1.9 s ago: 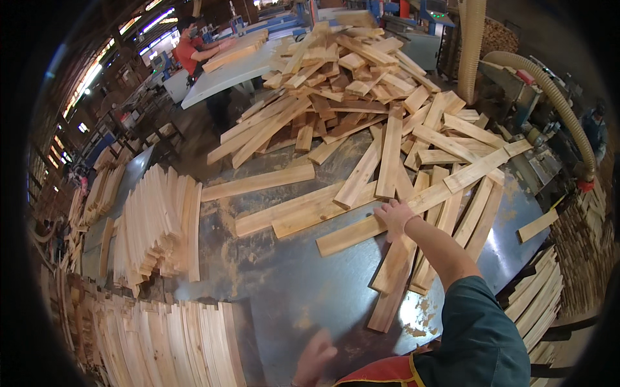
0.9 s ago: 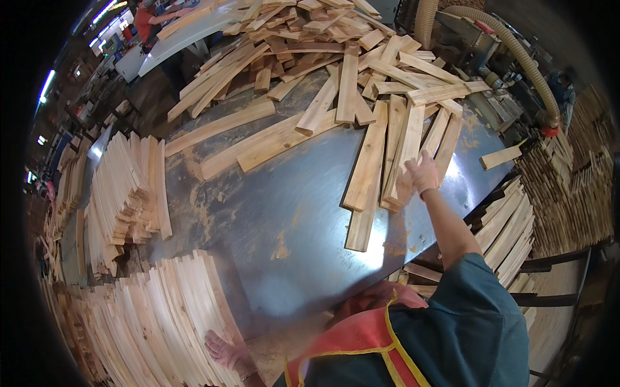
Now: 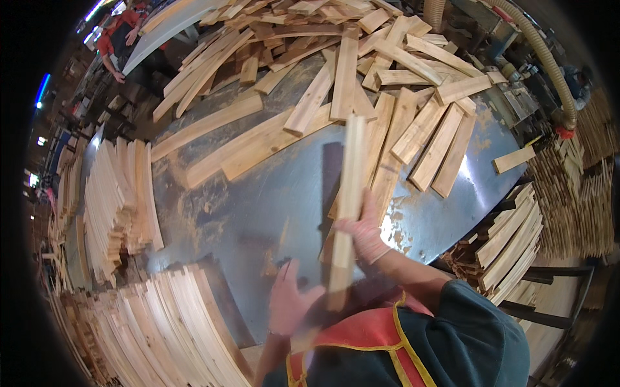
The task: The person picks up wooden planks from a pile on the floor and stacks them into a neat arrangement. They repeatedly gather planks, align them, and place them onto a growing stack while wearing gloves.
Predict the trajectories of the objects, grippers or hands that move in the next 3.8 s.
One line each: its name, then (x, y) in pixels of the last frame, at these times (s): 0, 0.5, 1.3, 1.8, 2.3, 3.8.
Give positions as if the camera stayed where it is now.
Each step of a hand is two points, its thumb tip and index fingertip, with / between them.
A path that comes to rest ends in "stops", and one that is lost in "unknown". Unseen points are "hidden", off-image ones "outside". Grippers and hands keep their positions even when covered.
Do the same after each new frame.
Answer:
wooden plank: (349, 208) (232, 311) (226, 314) hidden hidden hidden
wooden plank: (371, 150) (371, 150) (367, 154) (334, 234) (262, 298) hidden
wooden plank: (393, 155) (393, 155) (393, 155) (393, 155) (297, 275) hidden
wooden plank: (418, 131) (418, 131) (415, 145) (380, 216) (290, 304) hidden
wooden plank: hidden hidden hidden (418, 114) (418, 114) (355, 220)
left hand: (318, 290)/(292, 263) (251, 337)/(230, 328) (355, 235)/(341, 200) (323, 295)/(320, 266) (296, 349)/(310, 339) (337, 291)/(313, 266)
right hand: (337, 223)/(364, 189) (332, 242)/(340, 220) (396, 168)/(394, 165) (354, 274)/(358, 250) (333, 334)/(326, 325) (352, 213)/(340, 201)

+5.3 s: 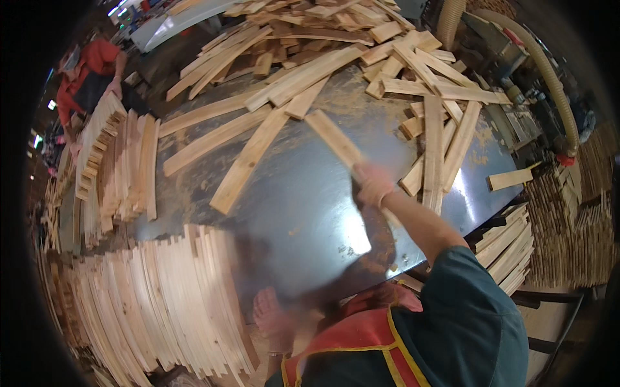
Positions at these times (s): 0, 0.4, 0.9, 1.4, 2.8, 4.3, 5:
wooden plank: (351, 160) (302, 207) (266, 257) (222, 276) hidden hidden hidden
wooden plank: (433, 155) (428, 157) (313, 253) (230, 270) hidden hidden hidden
wooden plank: (250, 160) (250, 160) (250, 160) (250, 160) (263, 281) hidden hidden
wooden plank: hidden hidden hidden hidden (380, 166) (254, 270) hidden
wooden plank: hidden hidden hidden hidden (424, 126) (424, 126) (345, 120)
left hand: (290, 308)/(265, 289) (325, 265)/(299, 240) (291, 307)/(281, 290) (253, 308)/(228, 297) (273, 329)/(256, 321) (269, 314)/(245, 301) (263, 316)/(244, 309)
right hand: (358, 189)/(357, 176) (414, 158)/(425, 138) (312, 256)/(315, 232) (253, 262)/(247, 251) (357, 209)/(340, 188) (281, 277)/(276, 265) (353, 140)/(341, 116)

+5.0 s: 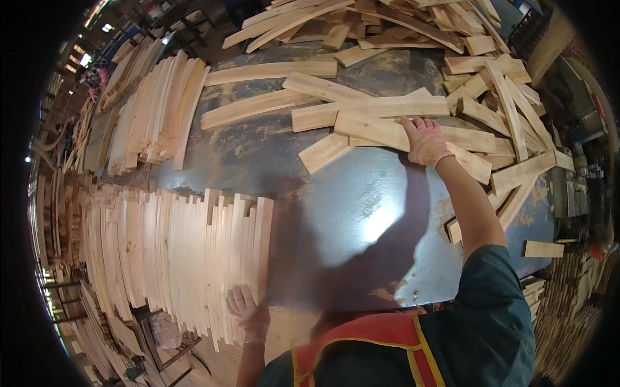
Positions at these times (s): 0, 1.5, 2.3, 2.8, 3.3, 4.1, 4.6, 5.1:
wooden plank: hidden (350, 125) (295, 268) hidden hidden hidden hidden hidden
bundle of wooden planks: hidden (241, 253) (254, 284) (289, 265) (301, 247) (282, 243) stops
wooden plank: hidden hidden hidden hidden hidden hidden (243, 263) (208, 265)
wooden plank: hidden hidden hidden hidden hidden hidden (321, 241) (293, 233)
left hand: (260, 297)/(243, 287) (272, 289)/(265, 274) (235, 321)/(213, 320) (269, 327)/(268, 320) (271, 252)/(252, 241) (242, 281)/(225, 262) (247, 298)/(246, 289) (243, 332)/(245, 316)
right hand: (410, 152)/(405, 120) (375, 140)/(359, 108) (297, 283)/(300, 264) (306, 238)/(320, 210) (319, 224)/(324, 209) (328, 270)/(330, 241) (332, 285)/(336, 269) (323, 316)/(323, 289)

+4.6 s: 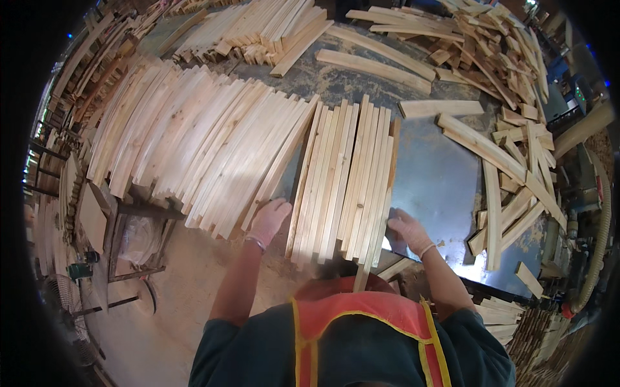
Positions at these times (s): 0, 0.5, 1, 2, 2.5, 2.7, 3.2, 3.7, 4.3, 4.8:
bundle of wooden planks: (344, 184) (344, 184) (344, 184) (348, 182) (345, 181) (343, 178) (340, 179) (319, 173) (314, 152) (252, 37)
wooden plank: (303, 179) (296, 150) (381, 79) hidden hidden hidden hidden hidden hidden hidden
wooden plank: (389, 184) (396, 154) (402, 142) (173, 97) hidden hidden hidden hidden hidden hidden
left hand: (291, 214)/(286, 208) (296, 236)/(297, 223) (365, 136)/(363, 124) (162, 137)/(161, 131) (175, 184)/(166, 171) (290, 222)/(281, 207) (249, 196)/(219, 182) (233, 244)/(238, 242) (267, 212)/(249, 182) (213, 72)/(213, 54)
right hand: (386, 225)/(386, 217) (394, 234)/(391, 216) (387, 216)/(385, 200) (395, 191)/(402, 183) (376, 193)/(392, 185) (372, 194)/(390, 186) (360, 195)/(370, 185) (368, 188)/(374, 181) (378, 164)/(378, 164) (327, 78)/(329, 82)

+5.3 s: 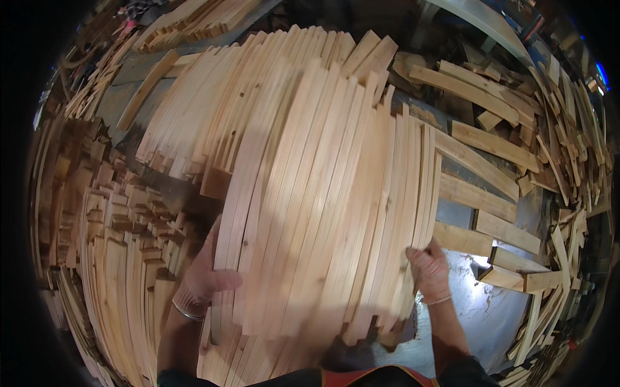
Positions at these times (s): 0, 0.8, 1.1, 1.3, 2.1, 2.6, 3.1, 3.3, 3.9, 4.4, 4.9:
bundle of wooden planks: (325, 203) (354, 152) (333, 126) stops
wooden plank: (450, 238) (450, 238) (439, 243) (436, 265) (402, 303) (346, 349) (312, 339) (307, 342) hidden hidden hidden
wooden plank: hidden hidden hidden hidden (474, 334) (431, 352) (335, 354) (336, 361) (336, 361) (336, 361) hidden
wooden plank: hidden hidden hidden hidden hidden hidden hidden (552, 279) (542, 253) (506, 309) (409, 375)
wooden plank: hidden hidden hidden hidden hidden hidden (532, 262) (532, 262) (532, 262) (469, 317) (451, 340)
left hand: (244, 279)/(233, 210) (286, 169)/(266, 130) (367, 329)/(379, 301) (393, 307)/(403, 285) (402, 327)/(396, 307) (338, 385)/(333, 364) (310, 375)/(298, 362) (328, 371)/(325, 359) (379, 361)/(374, 345) (384, 358)/(381, 344) (381, 375)/(373, 353)
right hand: (410, 247)/(413, 228) (408, 178)/(413, 167) (439, 258)/(452, 229) (433, 292)/(450, 265) (482, 313)/(501, 301) (429, 345)/(453, 327) (337, 364)/(334, 338) (440, 315)/(443, 297) (531, 242)/(536, 237) (481, 310)/(496, 293) (409, 381)/(413, 358)

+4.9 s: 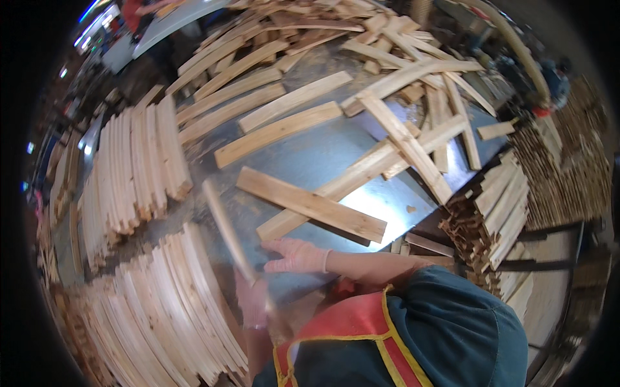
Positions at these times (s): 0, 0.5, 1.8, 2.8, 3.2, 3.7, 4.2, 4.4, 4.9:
wooden plank: (310, 205) (310, 205) (220, 278) hidden hidden hidden hidden hidden hidden
wooden plank: (405, 145) (394, 149) (236, 259) hidden hidden hidden hidden hidden hidden
wooden plank: hidden hidden (355, 175) (379, 156) (343, 185) (240, 270) (215, 265) hidden hidden
wooden plank: hidden hidden (417, 158) (421, 157) (406, 159) (274, 244) (229, 260) stops
wooden plank: (278, 133) (278, 133) (278, 133) (278, 133) (278, 133) (278, 133) (244, 147) (238, 152) (286, 214)
left hand: (261, 277)/(238, 262) (263, 280)/(238, 258) (241, 288)/(217, 286) (339, 212)/(329, 187) (327, 258)/(317, 238) (278, 318)/(257, 310) (251, 289)/(226, 280) (248, 286)/(227, 276) (249, 281)/(226, 272)
right hand: (268, 263)/(266, 244) (400, 161)/(417, 145) (249, 301)/(248, 293) (436, 138)/(444, 144) (427, 143)/(428, 143) (271, 233)/(271, 227) (261, 164)/(260, 155) (283, 145)/(270, 123) (323, 237)/(311, 222)

